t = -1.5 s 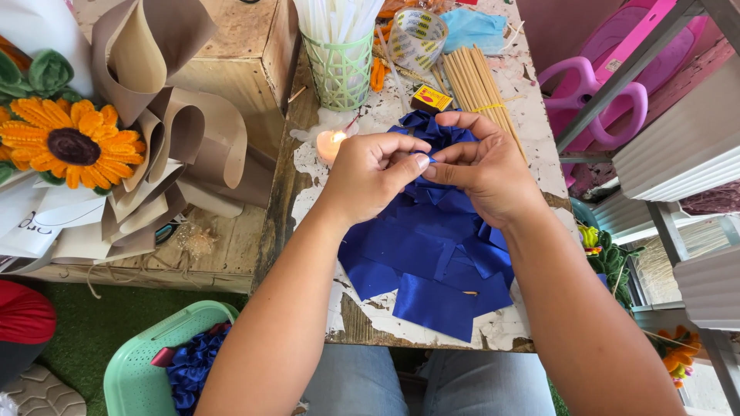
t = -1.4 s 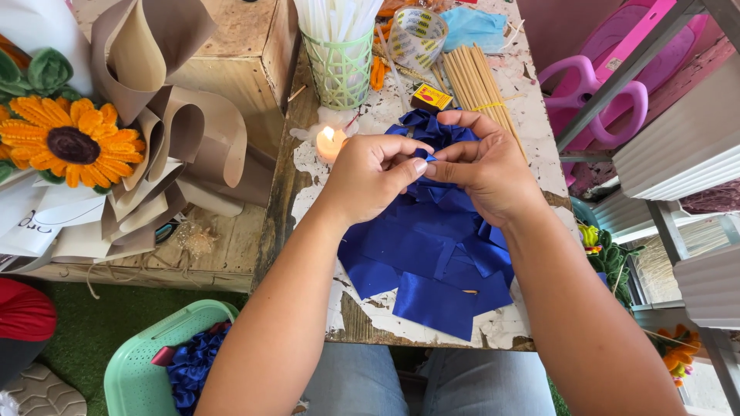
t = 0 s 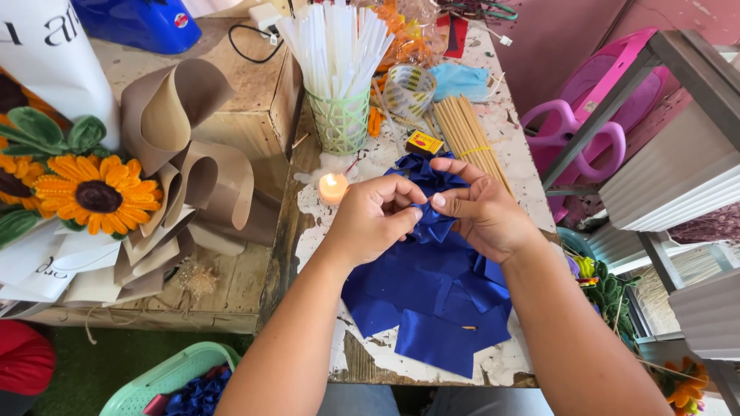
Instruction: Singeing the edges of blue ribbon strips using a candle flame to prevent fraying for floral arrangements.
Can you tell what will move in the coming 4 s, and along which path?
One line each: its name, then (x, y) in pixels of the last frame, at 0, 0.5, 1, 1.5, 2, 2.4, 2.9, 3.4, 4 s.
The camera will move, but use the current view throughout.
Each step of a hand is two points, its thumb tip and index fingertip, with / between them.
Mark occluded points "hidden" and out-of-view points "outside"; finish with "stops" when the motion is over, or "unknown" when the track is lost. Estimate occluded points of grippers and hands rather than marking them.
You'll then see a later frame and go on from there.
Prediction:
small folded blue ribbon piece: (424, 208) (422, 205) (419, 203) (389, 191) (364, 182) (362, 179) (360, 180) (362, 181) (362, 187)
left hand: (415, 214)/(424, 201) (414, 215)/(421, 196) (415, 212)/(420, 190) (415, 195)/(409, 184) (462, 238)/(470, 223) (466, 238)/(475, 222) stops
right hand: (435, 202)/(435, 167) (430, 202)/(437, 165) (425, 208)/(441, 156) (397, 191)/(418, 150) (358, 168)/(380, 139) (355, 167)/(377, 136) (351, 169)/(375, 137) (356, 171)/(380, 134) (354, 174)/(379, 140)

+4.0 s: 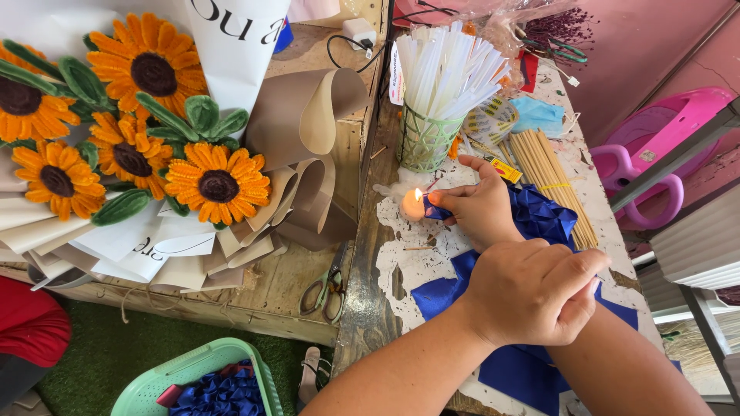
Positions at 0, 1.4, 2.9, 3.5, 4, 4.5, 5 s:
small folded blue ribbon piece: (436, 207) (525, 218) hidden hidden hidden hidden hidden
flat blue satin ribbon strip: hidden hidden (506, 206) (536, 211) (558, 203) (559, 199) (549, 202)
left hand: (579, 276)/(599, 259) (528, 216)/(512, 206) (494, 196)/(487, 195) (517, 245)/(542, 222) (524, 220)/(518, 221) (420, 191)/(424, 164) (401, 223)/(398, 204)
right hand: (433, 194)/(458, 163) (522, 216)/(566, 179) (580, 190)/(577, 199) (533, 215)/(536, 233) (542, 215)/(549, 219) (537, 209)/(547, 205) (529, 212)/(538, 202)

